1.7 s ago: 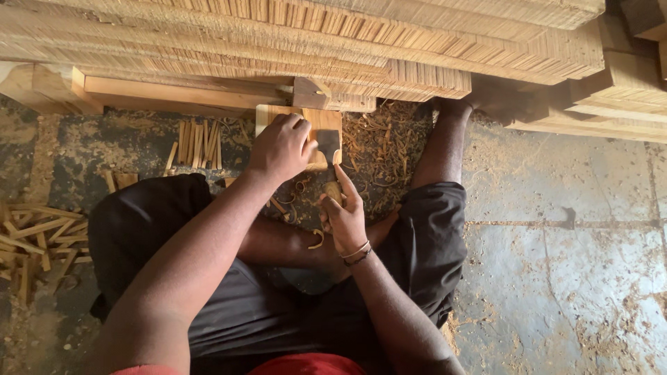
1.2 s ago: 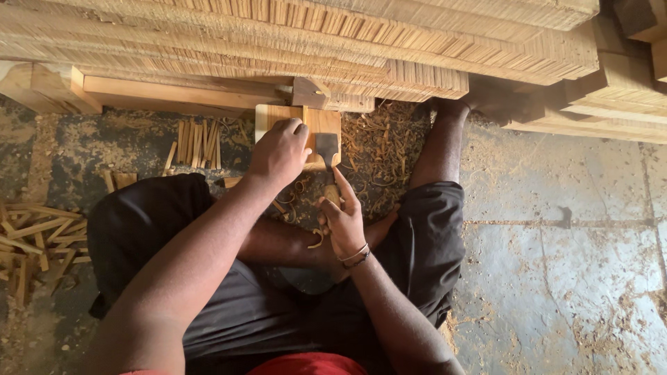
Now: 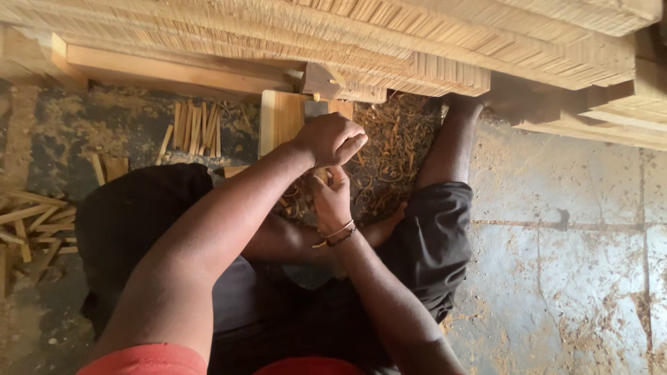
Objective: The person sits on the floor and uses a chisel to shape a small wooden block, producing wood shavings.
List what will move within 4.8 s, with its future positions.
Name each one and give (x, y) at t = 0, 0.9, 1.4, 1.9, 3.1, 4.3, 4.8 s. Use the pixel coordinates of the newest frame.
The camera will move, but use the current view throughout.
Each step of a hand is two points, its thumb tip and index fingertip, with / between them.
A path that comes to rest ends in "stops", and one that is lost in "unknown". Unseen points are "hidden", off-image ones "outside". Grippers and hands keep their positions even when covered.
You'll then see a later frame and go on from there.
wide-blade chisel with wooden handle: (319, 144) (360, 147) (359, 151) (341, 158) (337, 162) (315, 138) (345, 145)
left hand: (364, 140)/(361, 137) (305, 114)/(295, 121) (319, 139)/(318, 130) (308, 142)/(309, 135) (310, 132)/(311, 128) (356, 142)/(350, 143) (310, 91)/(311, 95)
right hand: (310, 171)/(312, 160) (346, 175)/(368, 142) (346, 176)/(366, 144) (329, 184)/(347, 150) (325, 188)/(341, 153) (307, 171)/(309, 168) (335, 174)/(352, 139)

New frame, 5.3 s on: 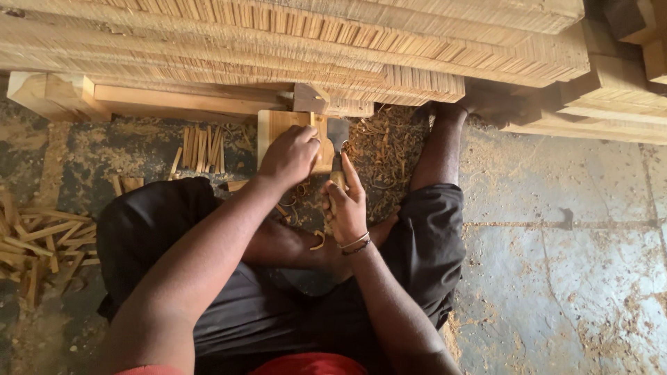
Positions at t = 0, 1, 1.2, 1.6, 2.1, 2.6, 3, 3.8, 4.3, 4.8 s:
wide-blade chisel with wooden handle: (337, 161) (351, 163) (358, 160) (314, 173) (328, 175) (335, 172) (336, 172) (328, 165) (340, 160) (327, 160)
thin wooden stick: (313, 128) (335, 159) (325, 150) (315, 139) (331, 141) (326, 123) (325, 123) (317, 119) (298, 123) (302, 126)
left hand: (314, 150)/(310, 145) (328, 166)/(333, 167) (312, 157)/(329, 143) (306, 154)/(320, 143) (324, 127)/(339, 112) (307, 116)/(322, 114) (306, 115)/(318, 112) (300, 115)/(308, 113) (288, 132)/(285, 142) (306, 148)/(299, 142)
right hand: (327, 186)/(344, 157) (340, 181)/(356, 152) (346, 181)/(365, 154) (308, 204)/(316, 169) (323, 202)/(331, 167) (330, 199)/(342, 165) (330, 198)/(342, 165) (324, 193)/(333, 160) (332, 183)/(347, 156) (322, 186)/(334, 155)

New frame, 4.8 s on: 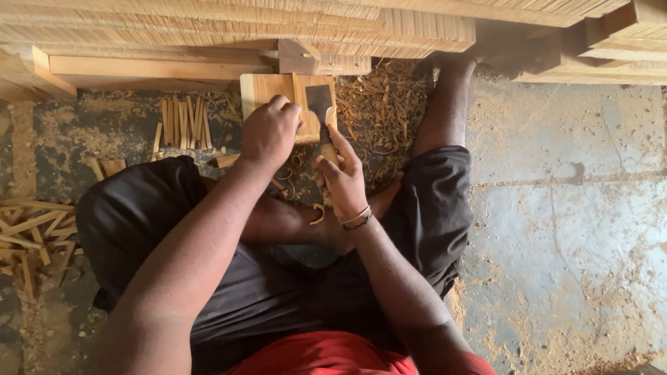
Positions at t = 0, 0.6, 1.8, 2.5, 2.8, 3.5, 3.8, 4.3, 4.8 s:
wide-blade chisel with wooden handle: (324, 133) (329, 157) (308, 139) (316, 171) (310, 163) (302, 148) (301, 143) (299, 137) (299, 129)
left hand: (301, 121)/(293, 115) (290, 121)/(293, 106) (278, 114)/(293, 89) (287, 118)/(299, 107) (287, 118)/(297, 108) (287, 116)/(293, 105) (284, 111)/(293, 99) (286, 114)/(293, 98) (289, 108)/(289, 111)
right hand: (320, 162)/(331, 127) (328, 183)/(334, 153) (306, 160)/(311, 130) (316, 196)/(322, 162) (311, 187)/(316, 155) (302, 168)/(309, 140) (299, 161)/(305, 134) (298, 154)/(306, 128) (301, 148)/(305, 120)

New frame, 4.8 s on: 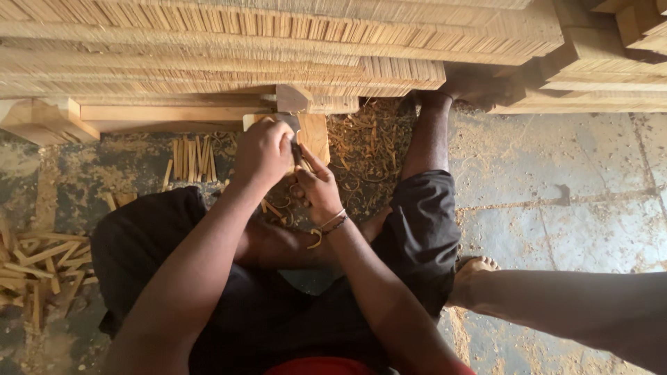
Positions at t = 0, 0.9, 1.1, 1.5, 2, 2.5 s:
wide-blade chisel with wooden handle: (296, 154) (342, 160) (359, 156) (347, 145) (366, 145) (345, 163)
thin wooden stick: (287, 130) (314, 134) (332, 156) (323, 164) (299, 158) (178, 160)
left hand: (286, 136)/(286, 138) (302, 146)/(301, 141) (313, 160)/(316, 154) (307, 162)/(311, 160) (290, 153)/(295, 160) (173, 185)/(166, 184)
right hand: (298, 171)/(301, 146) (339, 170)/(346, 149) (345, 168)/(343, 154) (333, 174)/(330, 166) (345, 171)/(347, 171) (335, 198)/(333, 181)

